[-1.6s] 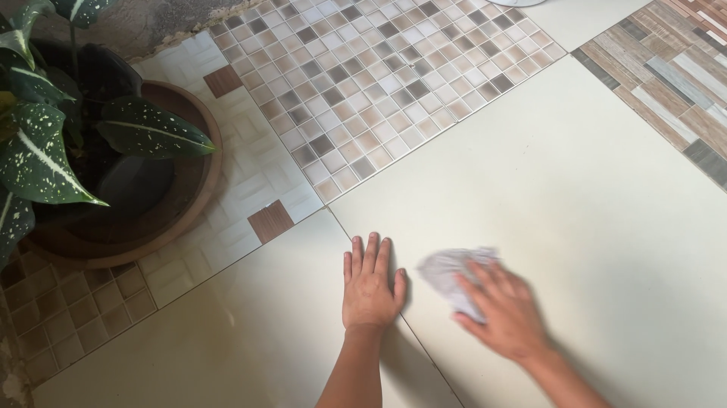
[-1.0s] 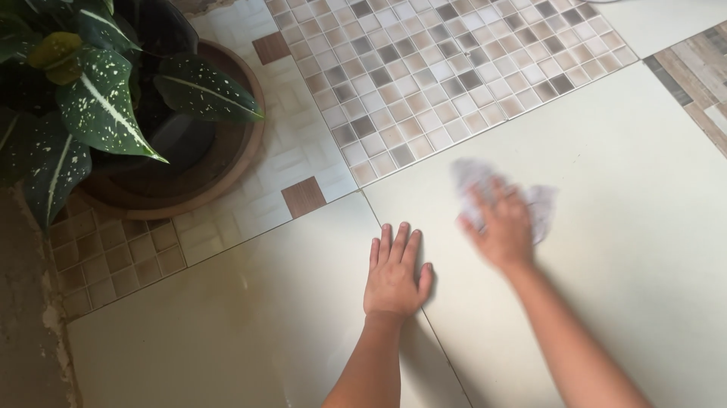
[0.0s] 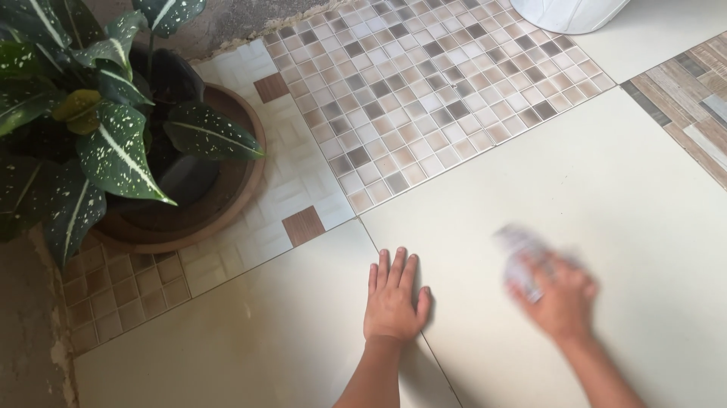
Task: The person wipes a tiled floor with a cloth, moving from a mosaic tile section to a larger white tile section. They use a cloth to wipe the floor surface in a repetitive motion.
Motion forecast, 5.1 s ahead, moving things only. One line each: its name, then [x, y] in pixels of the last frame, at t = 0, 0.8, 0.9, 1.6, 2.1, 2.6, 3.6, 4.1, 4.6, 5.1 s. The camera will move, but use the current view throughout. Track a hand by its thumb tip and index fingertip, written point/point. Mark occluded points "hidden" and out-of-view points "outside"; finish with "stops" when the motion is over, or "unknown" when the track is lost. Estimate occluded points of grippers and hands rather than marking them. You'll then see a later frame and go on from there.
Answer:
light gray cloth: [534, 263] [565, 225] [539, 211] [519, 180] [462, 224] [604, 214] [711, 316] [495, 286] [690, 375] [582, 359]
left hand: [422, 290]/[412, 255] [422, 289]/[411, 255] [422, 290]/[412, 255] [424, 290]/[413, 254] [425, 290]/[412, 254] [424, 288]/[413, 252] [418, 286]/[412, 254] [424, 291]/[415, 255] [462, 332]/[457, 284] [508, 381]/[516, 327]
right hand: [509, 286]/[520, 256] [512, 220]/[544, 196] [491, 206]/[521, 181] [480, 174]/[494, 153] [436, 254]/[431, 229] [565, 209]/[585, 187] [661, 297]/[693, 282] [449, 307]/[457, 273] [643, 380]/[666, 347] [532, 379]/[549, 336]

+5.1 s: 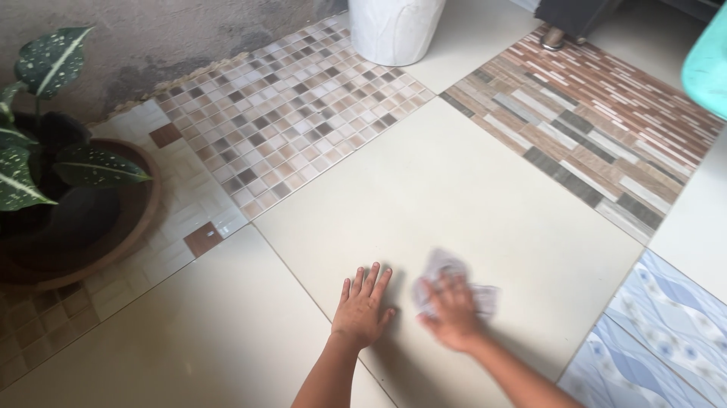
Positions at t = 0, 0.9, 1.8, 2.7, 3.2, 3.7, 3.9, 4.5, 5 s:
light gray cloth: [451, 289] [555, 331] [702, 370] [567, 254] [582, 270] [545, 294] [593, 252] [565, 288] [538, 222]
left hand: [390, 312]/[388, 270] [440, 351]/[440, 293] [465, 340]/[446, 263] [466, 335]/[447, 260] unknown
right hand: [421, 317]/[427, 281] [514, 340]/[533, 307] [656, 344]/[701, 342] [526, 248]/[550, 231] [543, 274]/[565, 250] [515, 320]/[522, 281] [552, 256]/[580, 233] [531, 313]/[545, 274] [495, 231]/[518, 206]

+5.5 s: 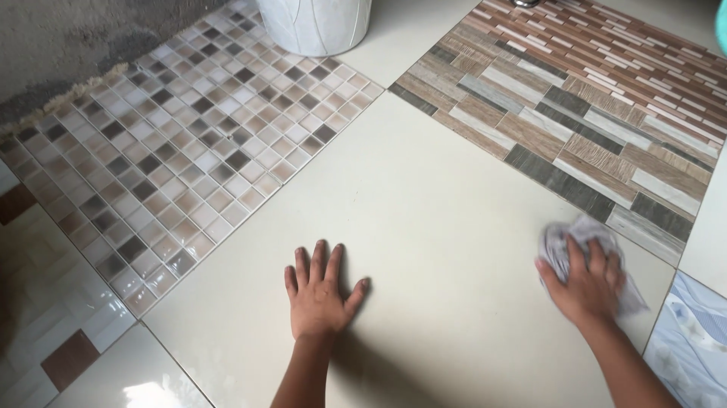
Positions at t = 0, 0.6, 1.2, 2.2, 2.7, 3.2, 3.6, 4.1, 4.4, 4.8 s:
light gray cloth: [585, 263] [455, 268] [405, 226] [426, 138] [411, 206] [357, 137] [421, 161] [390, 215] [440, 172] [352, 242]
left hand: [363, 279]/[331, 244] [363, 271]/[335, 237] [364, 265]/[335, 235] [362, 262]/[337, 236] [364, 262]/[339, 234] [365, 264]/[339, 237] [364, 263]/[338, 237] [362, 265]/[336, 237] [363, 265]/[331, 232] [372, 287]/[339, 234]
right hand: [537, 266]/[569, 235] [433, 304]/[443, 260] [380, 262]/[379, 224] [395, 156]/[409, 121] [400, 247]/[388, 205] [327, 163]/[335, 129] [395, 194]/[401, 153] [374, 258]/[372, 219] [404, 182]/[424, 155] [355, 261]/[353, 232]

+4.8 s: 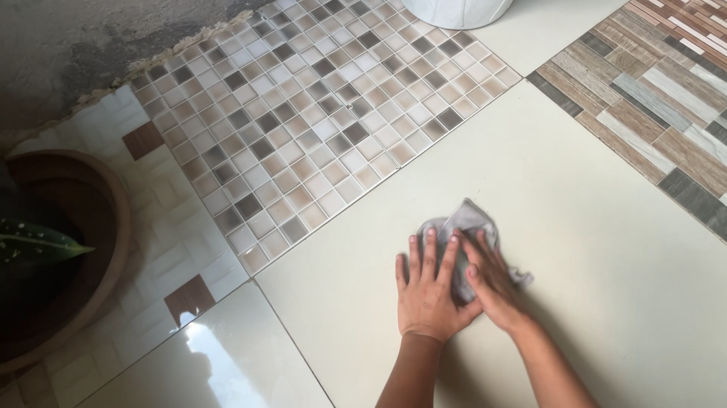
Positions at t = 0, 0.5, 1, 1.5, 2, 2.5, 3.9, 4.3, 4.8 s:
light gray cloth: [466, 247] [419, 254] [447, 238] [451, 175] [397, 181] [371, 214] [265, 290] [404, 309] [466, 350]
left hand: [485, 301]/[455, 237] [428, 285]/[422, 248] [465, 283]/[460, 239] [469, 203]/[458, 168] [422, 210]/[407, 183] [386, 243]/[375, 204] [289, 304]/[264, 270] [431, 340]/[418, 294] [419, 360]/[410, 314]
right hand: [467, 268]/[461, 234] [491, 261]/[507, 240] [488, 259]/[501, 241] [491, 261]/[502, 242] [490, 260]/[502, 241] [490, 260]/[502, 241] [529, 340]/[521, 318] [515, 364]/[516, 341] [431, 383]/[454, 340]

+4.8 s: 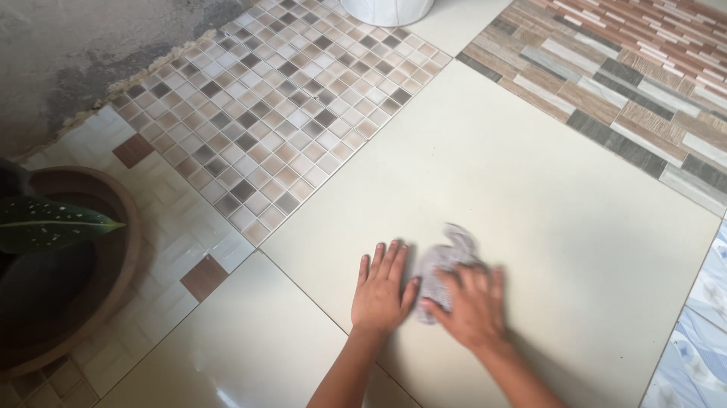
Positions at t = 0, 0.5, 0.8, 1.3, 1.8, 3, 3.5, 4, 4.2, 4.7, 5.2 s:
light gray cloth: [451, 273] [522, 197] [515, 242] [468, 250] [474, 153] [422, 260] [561, 310] [416, 311] [466, 340] [413, 259] [556, 298]
left hand: [414, 282]/[401, 248] [414, 279]/[399, 248] [409, 274]/[397, 246] [411, 271]/[399, 243] [410, 269]/[397, 243] [377, 279]/[373, 252] [328, 325]/[332, 293] [326, 328]/[332, 295] [328, 330]/[333, 295] [367, 332]/[347, 297] [359, 333]/[343, 300]
right hand: [428, 305]/[440, 269] [482, 211]/[508, 184] [490, 265]/[497, 233] [441, 285]/[443, 248] [437, 161]/[452, 138] [392, 289]/[393, 259] [512, 308]/[534, 286] [392, 354]/[384, 325] [444, 390]/[431, 355] [388, 292]/[392, 260] [517, 285]/[537, 273]

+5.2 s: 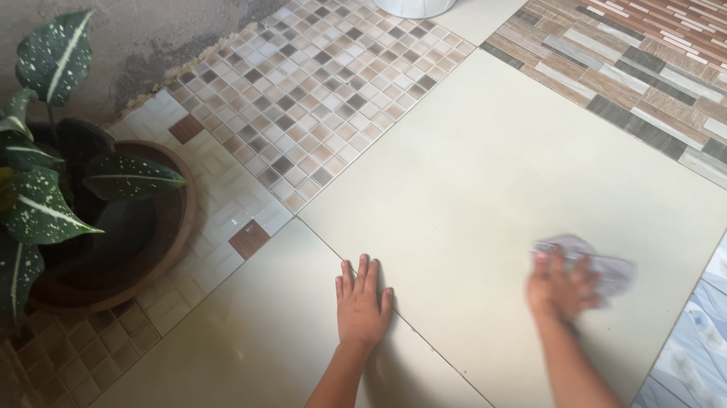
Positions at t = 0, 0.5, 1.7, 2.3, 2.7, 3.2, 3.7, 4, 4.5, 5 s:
light gray cloth: [580, 271] [481, 287] [557, 312] [620, 295] [563, 318] [521, 271] [625, 267] [504, 272] [580, 212] [545, 253]
left hand: [387, 290]/[372, 262] [386, 289]/[372, 259] [465, 337]/[450, 279] [471, 328]/[456, 272] [455, 279]/[441, 240] [458, 275]/[444, 240] [452, 266]/[442, 240] [449, 264]/[441, 240] [449, 260]/[444, 242] [449, 260]/[433, 231]
right hand: [541, 258]/[561, 248] [455, 307]/[458, 279] [510, 332]/[525, 300] [567, 290]/[595, 271] [529, 347]/[547, 307] [477, 292]/[500, 257] [574, 257]/[614, 246] [467, 300]/[478, 265] [533, 215]/[560, 198] [518, 276]/[529, 245]

